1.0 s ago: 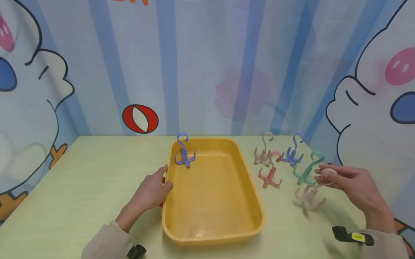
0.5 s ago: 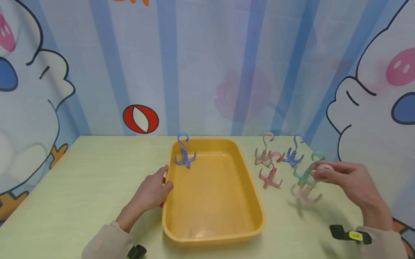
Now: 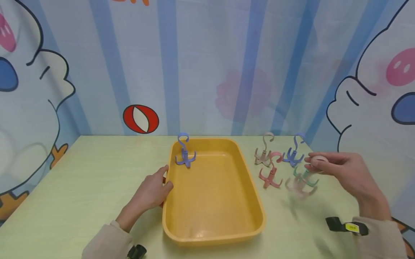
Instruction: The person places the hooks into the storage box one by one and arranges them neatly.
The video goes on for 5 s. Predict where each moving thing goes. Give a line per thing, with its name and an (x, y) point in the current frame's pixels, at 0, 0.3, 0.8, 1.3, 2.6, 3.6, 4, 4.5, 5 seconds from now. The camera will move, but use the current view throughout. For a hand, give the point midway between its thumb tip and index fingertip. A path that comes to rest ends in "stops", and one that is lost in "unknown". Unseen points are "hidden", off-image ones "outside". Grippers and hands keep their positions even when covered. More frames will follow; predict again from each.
beige plastic four-prong hook: (303, 181) (297, 177) (286, 169) (275, 166) (253, 159) (241, 157) (237, 157) (232, 156) (227, 155)
right hand: (303, 157) (296, 153) (286, 146) (274, 142) (250, 137) (239, 136) (235, 136) (228, 135) (223, 135)

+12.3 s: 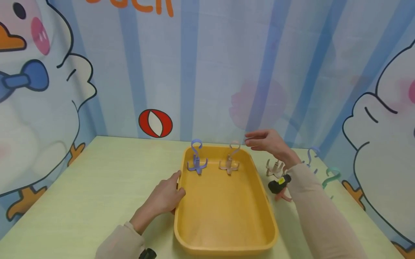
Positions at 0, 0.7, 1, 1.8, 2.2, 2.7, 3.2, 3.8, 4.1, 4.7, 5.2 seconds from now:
right hand: (243, 139) (251, 140) (255, 142) (266, 148) (270, 151) (272, 155) (273, 155) (275, 156) (275, 160) (275, 165) (275, 165)

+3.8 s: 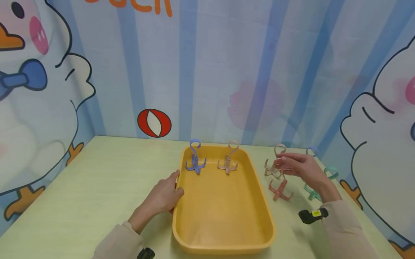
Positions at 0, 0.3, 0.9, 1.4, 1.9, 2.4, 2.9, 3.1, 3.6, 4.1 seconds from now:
pink plastic four-prong hook: (282, 186) (282, 186) (283, 187) (283, 188) (283, 189) (283, 186) (281, 183) (280, 181) (278, 178) (274, 174)
right hand: (273, 156) (273, 160) (274, 165) (274, 164) (274, 163) (274, 159) (272, 156) (271, 155) (269, 153) (264, 150)

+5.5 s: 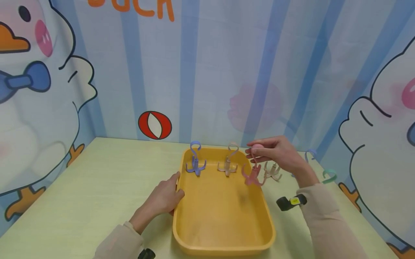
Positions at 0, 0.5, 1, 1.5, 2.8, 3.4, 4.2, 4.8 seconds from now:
pink plastic four-prong hook: (255, 172) (250, 172) (244, 173) (236, 174) (220, 176) (216, 177) (210, 178) (205, 178)
right hand: (247, 148) (243, 148) (236, 149) (228, 151) (212, 155) (208, 156) (203, 156) (198, 158)

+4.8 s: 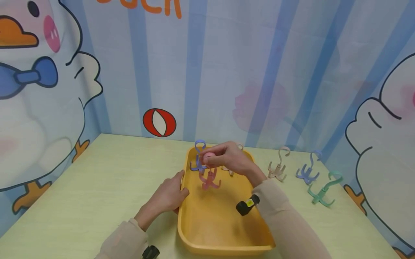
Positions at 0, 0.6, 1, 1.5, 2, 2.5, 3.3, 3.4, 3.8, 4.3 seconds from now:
pink plastic four-prong hook: (210, 177) (206, 178) (204, 179) (202, 181) (201, 182) (199, 182) stops
right hand: (203, 156) (199, 157) (198, 158) (196, 160) (195, 160) (194, 161) (191, 160) (191, 160) (191, 158) (195, 153)

